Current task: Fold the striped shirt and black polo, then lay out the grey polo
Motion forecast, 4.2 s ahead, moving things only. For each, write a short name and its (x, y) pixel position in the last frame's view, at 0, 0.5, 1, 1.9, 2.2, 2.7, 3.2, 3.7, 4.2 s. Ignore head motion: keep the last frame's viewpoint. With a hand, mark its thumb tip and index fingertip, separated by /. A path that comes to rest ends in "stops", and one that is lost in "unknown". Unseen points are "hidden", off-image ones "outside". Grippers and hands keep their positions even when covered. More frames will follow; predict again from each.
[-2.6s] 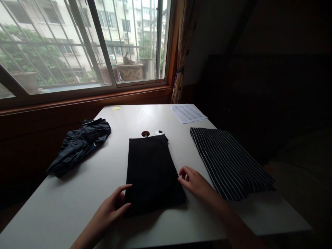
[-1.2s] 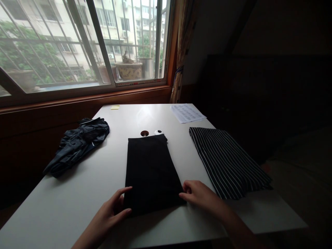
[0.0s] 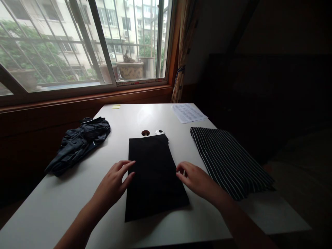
folded black polo: (153, 176) (153, 176) (153, 177) (153, 176) (153, 176) (157, 188) (199, 178) (241, 157) (225, 154)
left hand: (134, 174)/(136, 163) (143, 145)/(140, 138) (137, 143)/(132, 136) (137, 140)/(132, 134) (140, 151)/(130, 136) (144, 177)/(134, 156) (189, 173)/(173, 142) (222, 141)/(202, 124) (207, 138)/(191, 129)
right hand: (177, 174)/(177, 174) (153, 144)/(154, 137) (159, 141)/(161, 135) (159, 141)/(164, 131) (159, 147)/(161, 130) (167, 169)/(164, 152) (216, 156)/(213, 140) (247, 131)/(243, 119) (224, 131)/(223, 124)

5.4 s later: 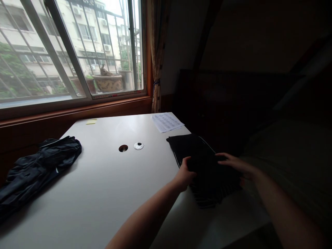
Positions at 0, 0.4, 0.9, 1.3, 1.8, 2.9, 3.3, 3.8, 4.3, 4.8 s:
right hand: (218, 161)/(215, 155) (218, 164)/(216, 158) (218, 167)/(215, 158) (219, 169)/(215, 159) (220, 168)/(218, 159) (228, 175)/(226, 167) (197, 168)/(193, 158) (194, 182)/(192, 165) (172, 150)/(174, 141) (167, 148)/(168, 140)

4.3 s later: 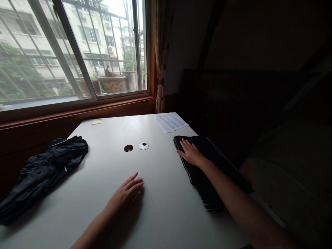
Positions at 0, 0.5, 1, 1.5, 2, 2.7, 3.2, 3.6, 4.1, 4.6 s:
right hand: (177, 150)/(179, 141) (172, 149)/(173, 141) (202, 142)/(205, 139) (204, 157)/(203, 149) (192, 144)/(192, 136) (177, 146)/(177, 139) (179, 161)/(180, 150) (186, 182)/(187, 165) (196, 156)/(196, 149) (202, 145)/(206, 140)

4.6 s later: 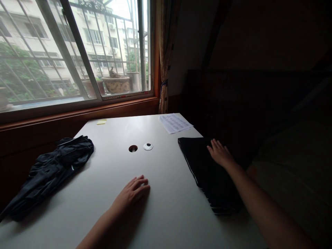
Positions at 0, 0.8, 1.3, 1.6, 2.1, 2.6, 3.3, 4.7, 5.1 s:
folded black polo: (213, 170) (215, 169) (215, 169) (214, 171) (214, 172) (217, 177) (216, 184) stops
grey polo with white trim: (56, 165) (56, 165) (56, 165) (56, 165) (56, 165) (56, 165) (56, 165) (57, 167) (128, 196)
left hand: (143, 195)/(150, 188) (143, 195)/(150, 188) (143, 195)/(150, 188) (143, 194)/(150, 187) (143, 195)/(150, 187) (144, 195)/(151, 188) (136, 188)/(143, 182) (96, 163)/(98, 162) (146, 237)/(154, 234)
right hand: (208, 146)/(211, 141) (186, 142)/(187, 137) (184, 144)/(184, 138) (207, 154)/(208, 148) (222, 174)/(219, 165) (191, 175)/(190, 162) (169, 197)/(166, 182) (168, 197)/(164, 183) (171, 194)/(168, 176)

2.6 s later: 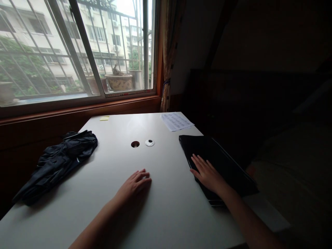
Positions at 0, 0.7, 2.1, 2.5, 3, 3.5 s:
grey polo with white trim: (62, 156) (62, 156) (66, 157) (132, 185) (137, 183) (128, 186)
left hand: (145, 187)/(152, 181) (139, 180)/(145, 174) (101, 156)/(102, 155) (148, 222)/(155, 220) (120, 191)/(130, 190) (104, 192)/(114, 184)
right hand: (191, 170)/(190, 158) (170, 190)/(167, 176) (168, 190)/(164, 177) (171, 186)/(169, 170) (177, 188)/(172, 187) (160, 174)/(157, 176)

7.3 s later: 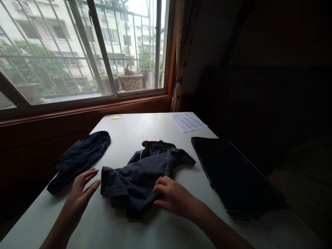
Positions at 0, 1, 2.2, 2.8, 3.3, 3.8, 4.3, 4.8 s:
grey polo with white trim: (144, 176) (162, 204) (162, 204) (152, 215) (149, 215) (153, 209) (152, 201) (151, 202)
right hand: (157, 202)/(154, 192) (214, 210)/(206, 209) (197, 195)/(195, 198) (187, 176)/(185, 172) (193, 181)/(192, 182) (165, 171)/(164, 161) (166, 154)/(164, 146) (177, 148)/(177, 146)

